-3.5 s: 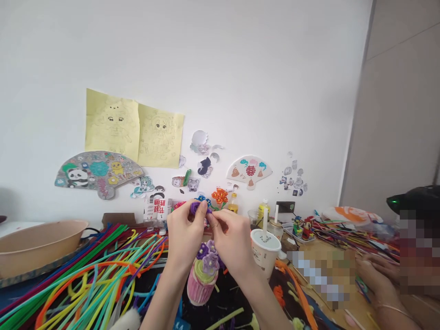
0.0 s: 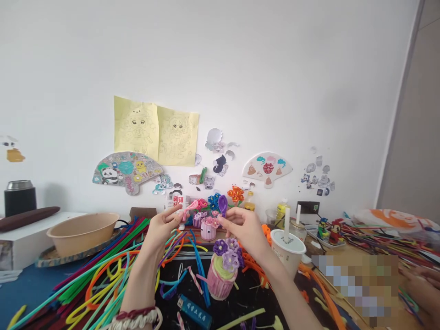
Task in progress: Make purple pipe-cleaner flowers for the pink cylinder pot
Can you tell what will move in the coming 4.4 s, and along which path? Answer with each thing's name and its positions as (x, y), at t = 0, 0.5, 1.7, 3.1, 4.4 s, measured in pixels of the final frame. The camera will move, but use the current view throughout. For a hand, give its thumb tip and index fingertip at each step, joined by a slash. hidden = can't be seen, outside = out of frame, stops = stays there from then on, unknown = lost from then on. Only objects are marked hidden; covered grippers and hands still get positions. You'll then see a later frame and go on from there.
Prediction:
purple pipe-cleaner loop: (223, 205) (301, 202) (242, 264) (235, 256) (238, 254)
short pink pipe-cleaner piece: (189, 208) (185, 194) (212, 252) (205, 248) (209, 249)
left hand: (189, 215)/(183, 206) (186, 200)/(187, 194) (225, 262)/(217, 253) (218, 255)/(214, 250) (220, 248)/(217, 249)
right hand: (216, 218)/(223, 222) (268, 219)/(273, 217) (225, 261)/(227, 264) (221, 259)/(222, 264) (228, 262)/(226, 261)

